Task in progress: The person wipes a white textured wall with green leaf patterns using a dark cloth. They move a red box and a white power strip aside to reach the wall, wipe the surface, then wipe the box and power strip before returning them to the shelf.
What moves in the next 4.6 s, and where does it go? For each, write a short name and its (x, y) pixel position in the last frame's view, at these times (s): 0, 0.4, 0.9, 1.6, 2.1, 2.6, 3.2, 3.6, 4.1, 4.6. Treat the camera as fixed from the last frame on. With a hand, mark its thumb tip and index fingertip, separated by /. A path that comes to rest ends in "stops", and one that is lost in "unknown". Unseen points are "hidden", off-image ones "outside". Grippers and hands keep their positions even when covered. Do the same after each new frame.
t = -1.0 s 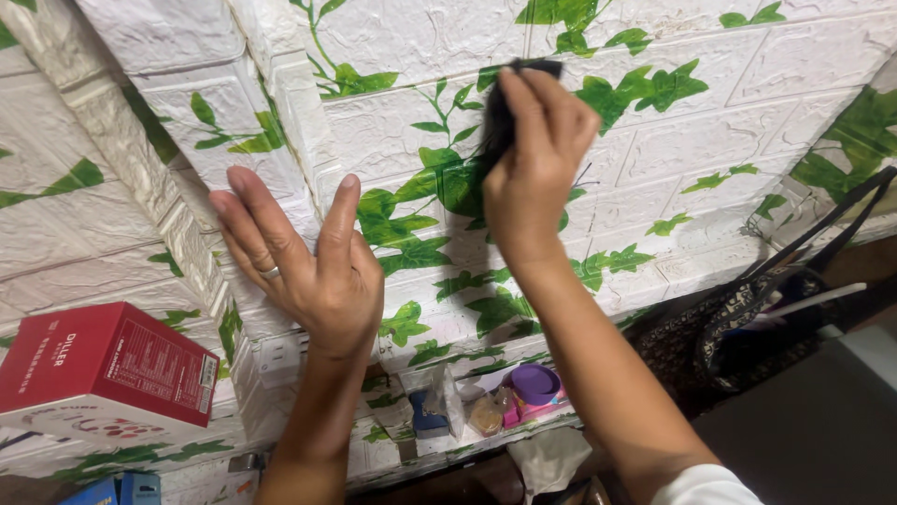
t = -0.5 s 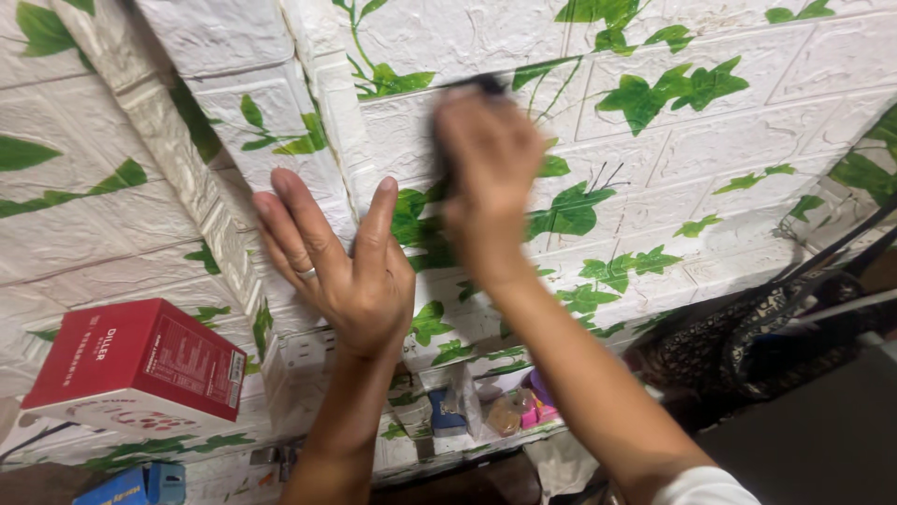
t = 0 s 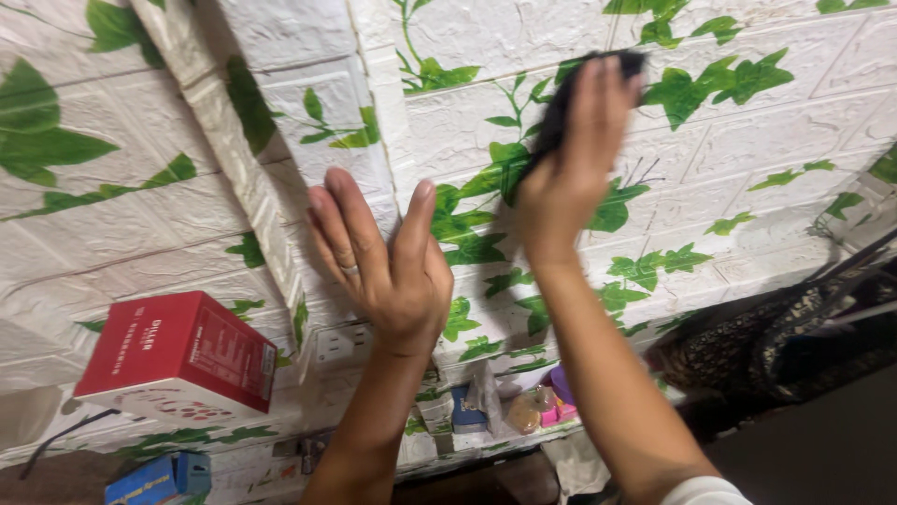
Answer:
dark cloth: (577, 107) (463, 178) (444, 140) (493, 136) (474, 123) (503, 130) (536, 160) (582, 180) (494, 194) (638, 129)
left hand: (414, 213)/(421, 185) (415, 234)/(390, 199) (411, 235)/(393, 200) (396, 229)/(402, 197) (405, 225)/(412, 192) (405, 224)/(407, 196) (403, 221)/(405, 198) stops
right hand: (564, 136)/(574, 73) (435, 212)/(426, 165) (421, 169)/(414, 119) (489, 170)/(471, 120) (462, 155)/(450, 105) (480, 165)/(483, 110) (516, 195)/(523, 132) (556, 195)/(563, 150) (488, 229)/(478, 179) (623, 140)/(627, 91)

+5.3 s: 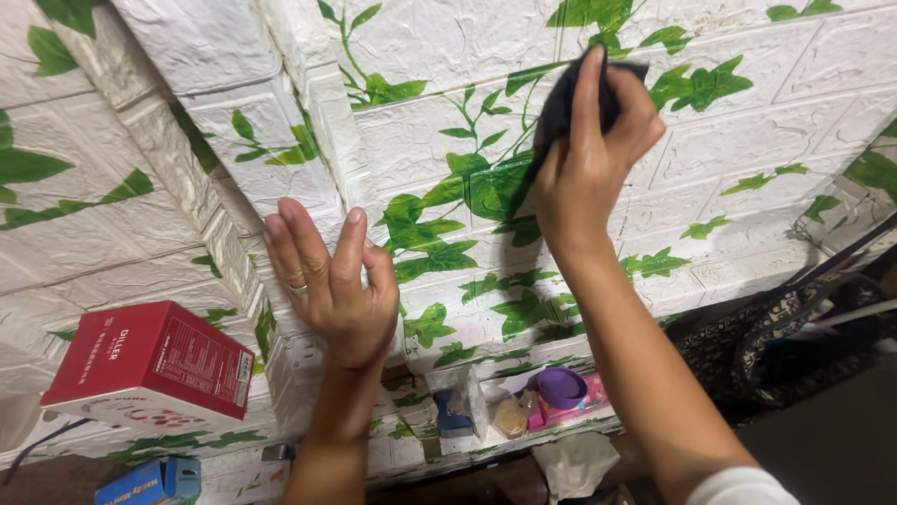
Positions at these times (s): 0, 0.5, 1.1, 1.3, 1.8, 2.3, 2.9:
dark cloth: (586, 104) (596, 112) (683, 100) (623, 107) (641, 114) (650, 151) (600, 164)
right hand: (579, 142)/(588, 69) (598, 134)/(607, 64) (672, 118)/(694, 49) (611, 134)/(626, 71) (635, 142)/(651, 77) (638, 171)/(665, 107) (601, 184)/(602, 121)

